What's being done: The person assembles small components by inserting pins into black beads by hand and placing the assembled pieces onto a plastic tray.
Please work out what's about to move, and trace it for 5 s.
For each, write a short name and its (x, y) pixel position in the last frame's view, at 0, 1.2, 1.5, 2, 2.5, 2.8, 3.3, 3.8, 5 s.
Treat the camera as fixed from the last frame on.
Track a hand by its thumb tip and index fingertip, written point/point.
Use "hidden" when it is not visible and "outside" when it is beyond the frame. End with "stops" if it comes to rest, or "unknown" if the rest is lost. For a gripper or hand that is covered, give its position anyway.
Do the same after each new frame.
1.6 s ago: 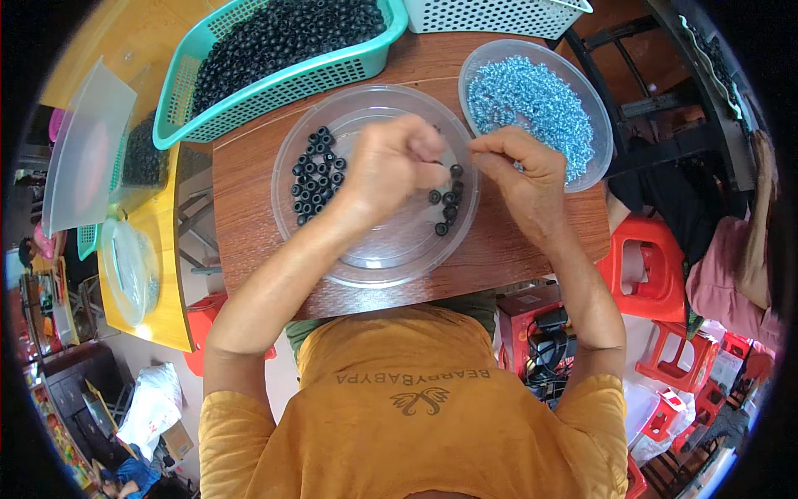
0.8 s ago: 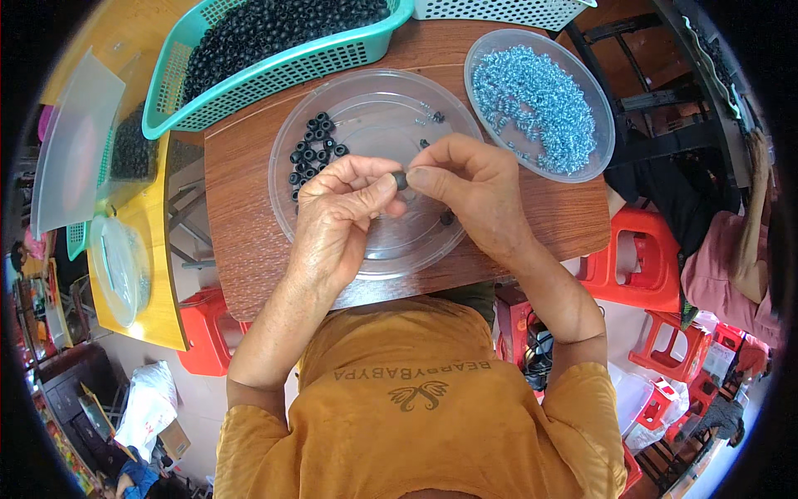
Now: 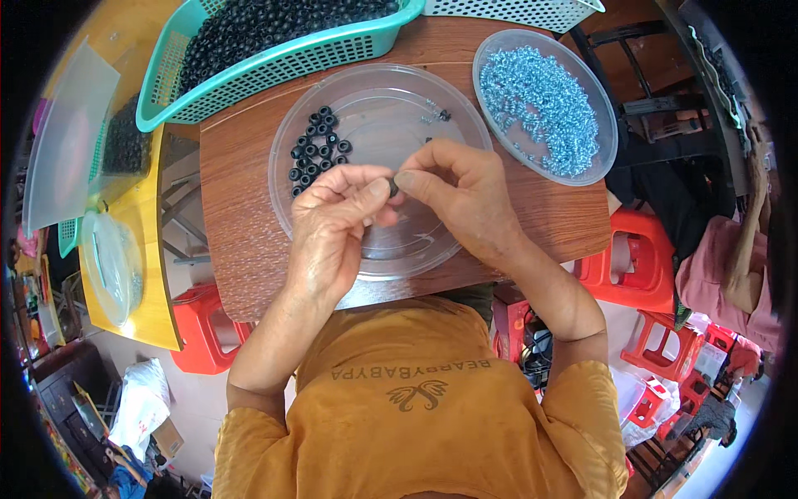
black bead: (391, 186) (373, 184) (378, 184) (381, 183) (375, 179) (370, 176) (309, 167) (339, 172) (373, 179)
small black pin: hidden hidden hidden hidden hidden hidden hidden (415, 150) (399, 177)
left hand: (378, 184)/(381, 175) (361, 187)/(363, 174) (366, 187)/(367, 174) (370, 186)/(368, 173) (373, 186)/(373, 175) (356, 183)/(360, 165) (293, 177)/(300, 155) (320, 182)/(325, 164) (357, 185)/(359, 172)
right hand: (409, 179)/(409, 180) (424, 139)/(424, 132) (402, 178)/(400, 178) (395, 178)/(400, 192) (393, 179)/(408, 192) (415, 154)/(433, 165) (435, 147)/(433, 138) (422, 161)/(430, 153) (402, 190)/(401, 171)

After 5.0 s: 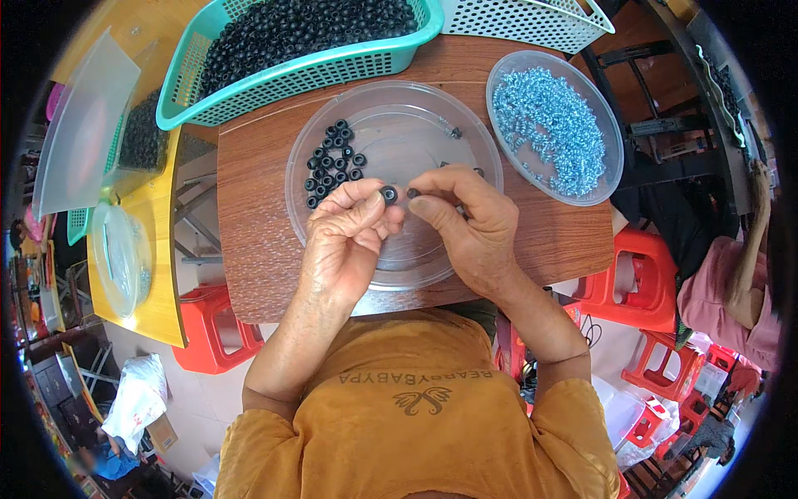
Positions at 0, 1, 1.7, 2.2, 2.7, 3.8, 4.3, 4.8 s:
black bead: (388, 195) (396, 200) (406, 205) (408, 203) hidden hidden hidden hidden
black bead: hidden hidden hidden (479, 172) (479, 172) (479, 172) (458, 178) (435, 185)
left hand: (372, 199)/(375, 186) (384, 205)/(382, 192) (396, 210)/(393, 197) (393, 209)/(388, 196) (403, 210)/(398, 202) (449, 177)/(463, 169) (476, 172)/(476, 166) (419, 182)/(420, 175)
right hand: (415, 207)/(415, 189) (415, 213)/(415, 201) (420, 210)/(419, 196) (412, 217)/(416, 191) (421, 210)/(421, 201) outside (523, 39)/(525, 30) (452, 200)/(452, 178)

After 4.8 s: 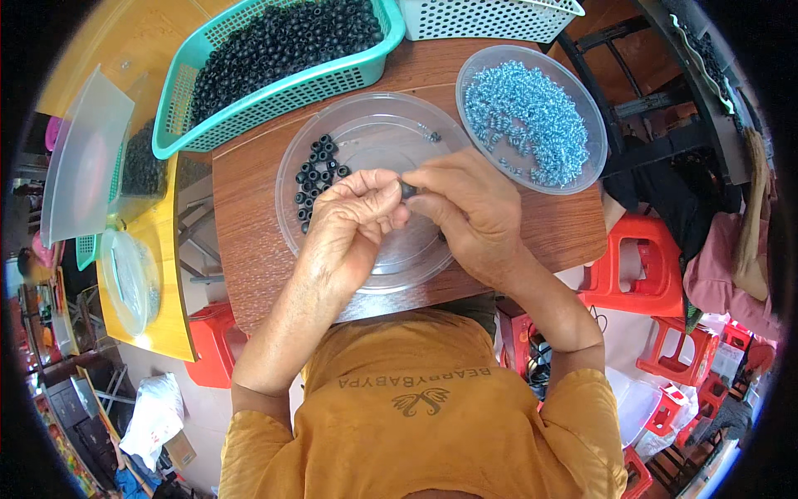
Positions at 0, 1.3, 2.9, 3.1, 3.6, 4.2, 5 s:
black bead: (407, 190) (392, 219) (371, 211) (369, 209) (373, 209) (375, 197) (383, 192)
left hand: (390, 189)/(391, 182) (378, 221)/(375, 214) (358, 212)/(355, 205) (356, 209)/(353, 202) (366, 214)/(354, 202) (368, 199)/(361, 186) (371, 195)/(364, 187)
right hand: (422, 203)/(417, 182) (399, 209)/(402, 205) (418, 161)/(416, 159) (413, 160)/(412, 157) (383, 213)/(392, 210) (378, 207)/(388, 200) (278, 297)/(288, 285)

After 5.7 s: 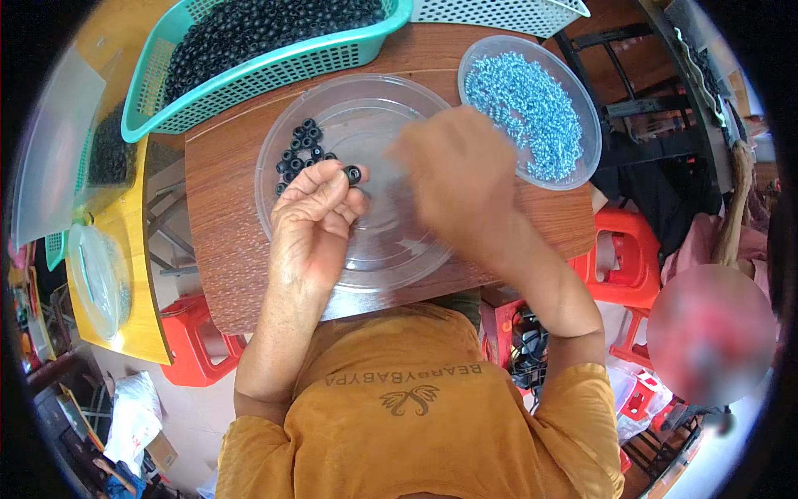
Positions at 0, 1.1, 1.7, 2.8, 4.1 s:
black bead: (352, 175) (367, 182) (374, 190) (390, 191) hidden
small black pin: hidden (379, 172) (386, 191) hidden hidden
left hand: (338, 177)/(336, 168) (353, 189)/(346, 177) (364, 196)/(350, 185) (372, 199)/(358, 191) (415, 198)/(425, 172)
right hand: (400, 179)/(403, 171) (389, 187)/(386, 166) (390, 205)/(391, 190) (393, 205)/(406, 181) outside

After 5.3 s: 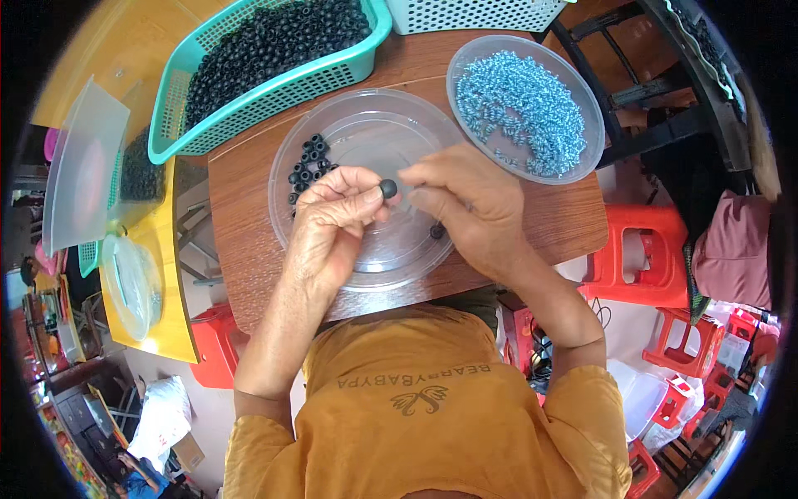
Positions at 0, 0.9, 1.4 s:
black bead: (388, 188) (383, 212) (375, 218)
left hand: (377, 195)/(374, 184) (377, 219)/(357, 186) (369, 228)/(364, 209)
right hand: (420, 192)/(412, 177) (397, 224)/(389, 202) (399, 238)/(382, 219)

